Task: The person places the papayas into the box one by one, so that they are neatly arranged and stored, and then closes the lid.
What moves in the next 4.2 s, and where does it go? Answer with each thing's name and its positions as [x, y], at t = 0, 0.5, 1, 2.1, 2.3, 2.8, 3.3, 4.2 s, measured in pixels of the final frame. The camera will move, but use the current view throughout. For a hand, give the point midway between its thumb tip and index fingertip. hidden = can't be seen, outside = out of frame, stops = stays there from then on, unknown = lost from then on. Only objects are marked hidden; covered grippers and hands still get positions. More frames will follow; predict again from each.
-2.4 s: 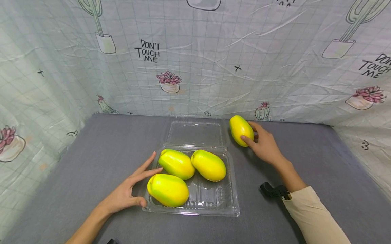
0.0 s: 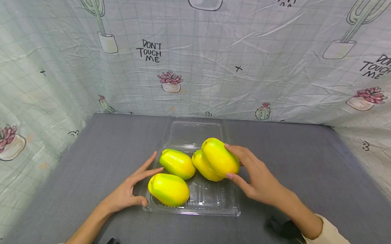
yellow-green papaya: [221, 157] [214, 171] [206, 187] [206, 191] [206, 191] [207, 192] [207, 188] [207, 188]
right hand: [225, 161] [219, 175] [209, 190] [210, 192] [210, 192] [212, 190] [237, 145] [231, 133]

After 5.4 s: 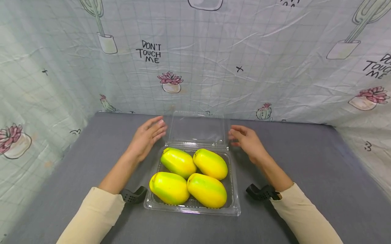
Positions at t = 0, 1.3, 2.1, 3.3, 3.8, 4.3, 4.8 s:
clear plastic box with hinged lid: [195, 165] [196, 156] [196, 160] [196, 173] stops
left hand: [161, 120] [154, 111] [151, 125] [144, 166] [145, 175] [145, 184] [146, 185]
right hand: [231, 129] [237, 121] [239, 132] [247, 161] [246, 171] [241, 183] [235, 188]

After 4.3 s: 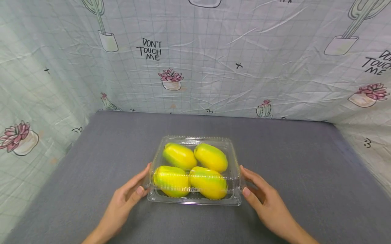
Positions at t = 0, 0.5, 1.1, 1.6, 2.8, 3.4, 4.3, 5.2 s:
right hand: [240, 178] [234, 183] [232, 183] [232, 182] [233, 184] stops

